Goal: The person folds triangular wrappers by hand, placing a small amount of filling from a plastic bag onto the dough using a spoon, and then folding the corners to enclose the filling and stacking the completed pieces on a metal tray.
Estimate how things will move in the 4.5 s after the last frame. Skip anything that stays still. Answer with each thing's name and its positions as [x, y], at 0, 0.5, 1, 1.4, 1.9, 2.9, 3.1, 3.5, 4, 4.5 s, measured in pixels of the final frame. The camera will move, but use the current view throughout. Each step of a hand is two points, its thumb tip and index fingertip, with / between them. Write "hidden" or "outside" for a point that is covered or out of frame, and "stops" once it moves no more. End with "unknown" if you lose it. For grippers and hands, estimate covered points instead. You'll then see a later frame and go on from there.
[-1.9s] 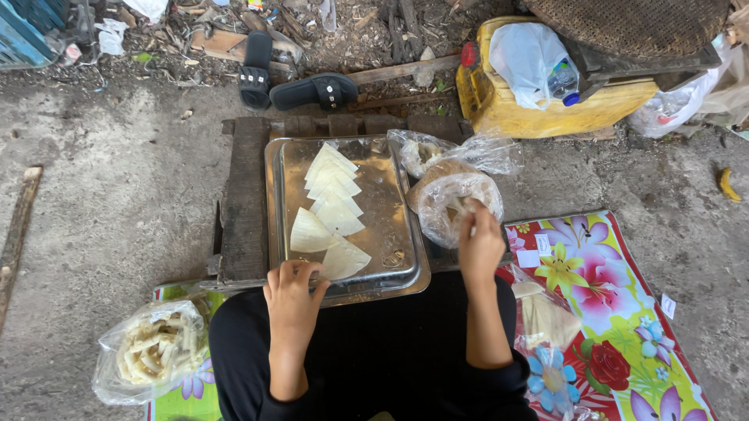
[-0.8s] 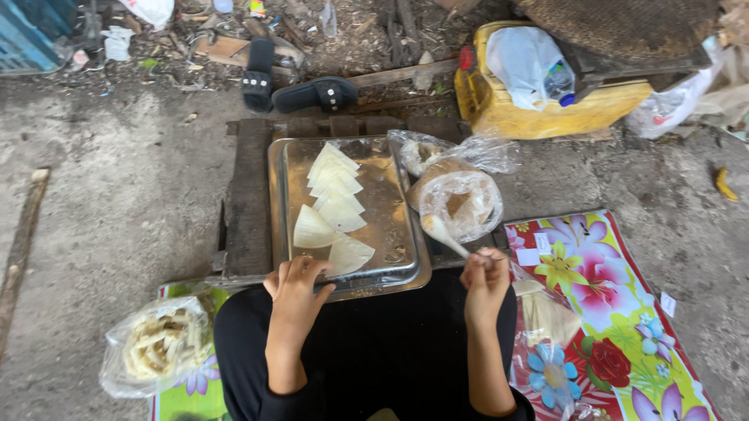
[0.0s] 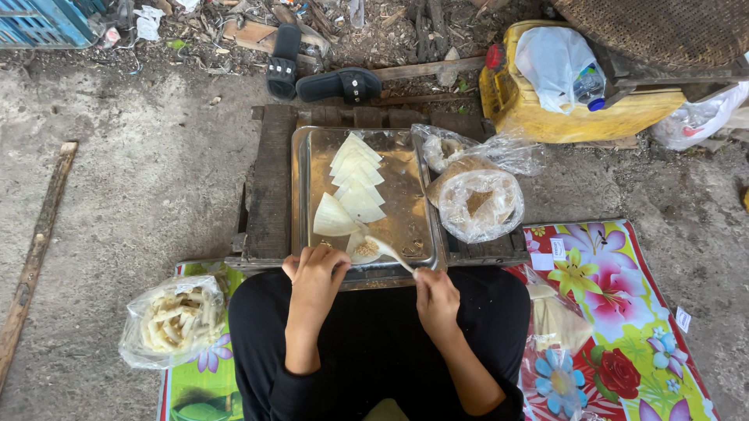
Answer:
white plastic spoon: [390, 251] [501, 227] hidden hidden hidden hidden hidden hidden hidden hidden
pale triangular dough wrapper: [363, 248] [379, 245] [381, 246] [376, 247] [380, 248] [368, 236] [370, 240] [372, 245] [372, 237] [374, 232]
left hand: [349, 264]/[346, 264] [371, 250]/[366, 244] [374, 264]/[371, 257] [370, 264]/[369, 263] [368, 261]/[367, 259] [367, 246]/[367, 237] [366, 245]/[366, 242] [368, 251]/[365, 245] [364, 253]/[365, 248] [371, 251]/[367, 245]
right hand: [418, 274]/[420, 273] [516, 245]/[521, 243] [491, 232]/[509, 207] [387, 278]/[393, 262] [378, 283]/[387, 268] [370, 249]/[370, 231] [373, 245]/[375, 240] stops

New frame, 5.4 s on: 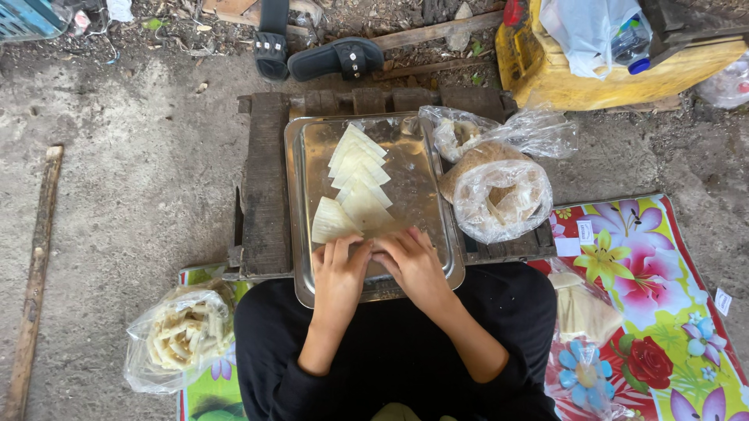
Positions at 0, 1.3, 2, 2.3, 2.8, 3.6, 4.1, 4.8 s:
white plastic spoon: hidden hidden hidden hidden [503, 214] [517, 206] [506, 208] [419, 256]
pale triangular dough wrapper: [367, 210] [367, 210] [361, 215] [364, 214] [405, 239] [403, 254] [397, 254] [392, 259]
left hand: [369, 256]/[371, 240] [157, 334]/[134, 336] [372, 239]/[367, 226] [366, 223]/[360, 218] [411, 262]/[400, 249] [384, 257]/[373, 236] [378, 257]/[375, 238] [372, 257]/[368, 243]
right hand: [378, 256]/[378, 246] [518, 216]/[537, 199] [507, 209]/[516, 199] [499, 204]/[507, 198] [504, 220]/[512, 210] [525, 216]/[526, 207] [525, 223]/[517, 216] [456, 274]/[445, 269]

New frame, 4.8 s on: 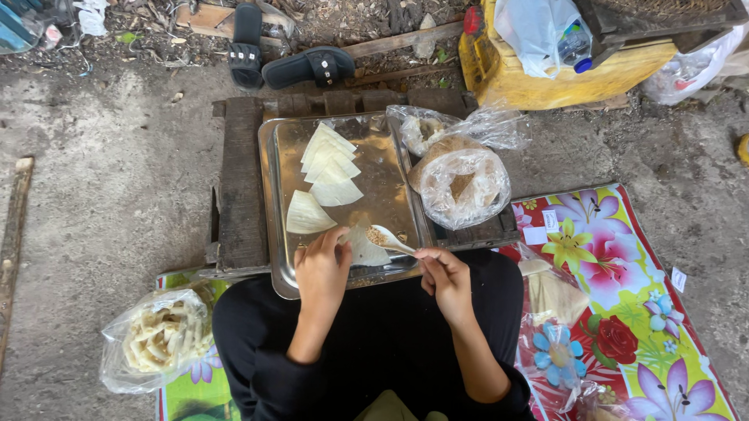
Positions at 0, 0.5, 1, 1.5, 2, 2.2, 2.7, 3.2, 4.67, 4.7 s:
white plastic spoon: [392, 242] [382, 247] [383, 247] [469, 208] [475, 198] [465, 199] stops
left hand: [347, 245]/[342, 231] [343, 244]/[337, 230] [345, 243]/[343, 229] [356, 256]/[357, 245] [358, 269]/[358, 255] [358, 267]/[358, 257] [360, 270]/[360, 253] [357, 258]/[354, 251] [355, 240]/[353, 235] [353, 239]/[353, 235]
right hand: [429, 258]/[417, 255] [414, 271]/[402, 262] [415, 271]/[403, 263] [485, 235]/[487, 227] [488, 205]/[495, 202] [481, 205]/[500, 199] [381, 277]/[388, 254] [367, 266]/[370, 249] [364, 243]/[369, 233] [364, 244]/[370, 234]

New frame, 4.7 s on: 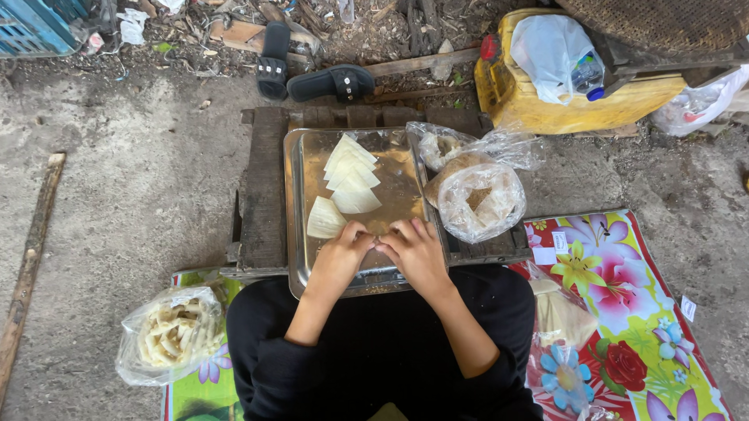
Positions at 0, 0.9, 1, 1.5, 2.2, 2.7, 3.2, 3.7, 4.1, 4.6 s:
white plastic spoon: [474, 214] [474, 214] [474, 214] [474, 214] [474, 214] [473, 213] [480, 207] [486, 206] [497, 210] [431, 225]
pale triangular dough wrapper: [376, 241] [376, 232] [377, 230] [380, 224] [371, 222] hidden hidden hidden hidden hidden
pale triangular dough wrapper: [324, 220] [324, 220] [324, 220] [324, 220] [324, 220] [324, 220] [324, 220] [339, 213] [343, 210] [368, 234]
left hand: [368, 247]/[368, 243] [367, 239]/[372, 233] [371, 239]/[373, 229] [371, 236]/[376, 224] [382, 226]/[377, 212] [142, 342]/[109, 344] [278, 251]/[265, 235] [330, 226]/[317, 219] [345, 231]/[337, 223] [365, 256]/[363, 251]
right hand: [378, 251]/[383, 242] [380, 238]/[383, 232] [381, 236]/[383, 228] [382, 232]/[385, 222] [505, 220]/[511, 214] [472, 220]/[479, 212] [495, 212]/[495, 209] [510, 218]/[504, 215] [528, 224]/[521, 224] [469, 236]/[460, 231]

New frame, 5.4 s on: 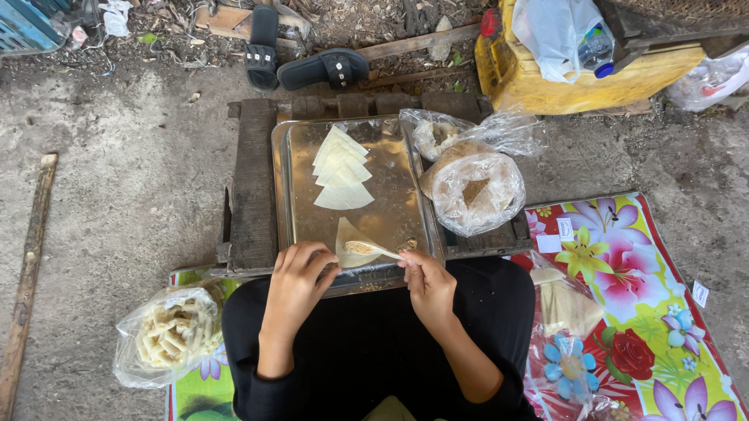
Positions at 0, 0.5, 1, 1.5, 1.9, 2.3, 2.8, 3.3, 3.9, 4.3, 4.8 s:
white plastic spoon: [377, 248] [377, 246] [379, 244] [401, 233] [486, 205] [486, 200] stops
left hand: [338, 271]/[332, 261] [338, 264]/[336, 259] [339, 263]/[336, 260] [352, 254]/[348, 247] [354, 261]/[354, 251] [352, 258]/[351, 252] [352, 262]/[350, 257] [352, 269]/[351, 255] [346, 246]/[342, 243] [345, 246]/[346, 240] [352, 246]/[348, 241]
right hand: [407, 259]/[404, 251] [409, 258]/[406, 252] [410, 260]/[405, 254] [437, 247]/[432, 241] [510, 220]/[511, 215] [506, 221]/[515, 198] [422, 268]/[412, 260] [365, 272]/[369, 252] [357, 237]/[360, 234] [358, 252]/[360, 240] [357, 237]/[362, 234]

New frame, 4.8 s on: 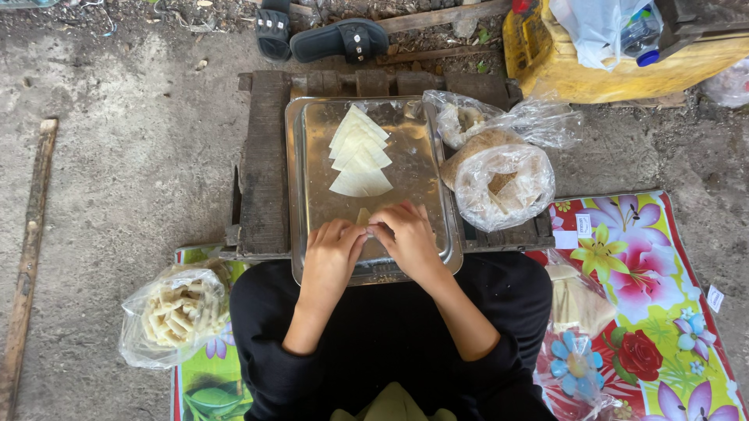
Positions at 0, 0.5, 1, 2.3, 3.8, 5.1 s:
white plastic spoon: [508, 193] [508, 193] [508, 193] [508, 193] [504, 189] [415, 229]
pale triangular dough wrapper: [365, 227] [364, 224] [360, 221] [357, 211] hidden hidden
pale triangular dough wrapper: [360, 181] [360, 181] [360, 181] [360, 181] [360, 181] [361, 223]
left hand: [365, 238]/[361, 232] [364, 237]/[357, 225] [360, 234]/[353, 229] [356, 225]/[352, 206] [265, 259]/[243, 243] [353, 236]/[333, 214]
right hand: [370, 229]/[375, 225] [373, 233]/[371, 225] [374, 232]/[370, 226] [365, 221]/[365, 212] [517, 199]/[516, 190] [457, 235]/[445, 228]

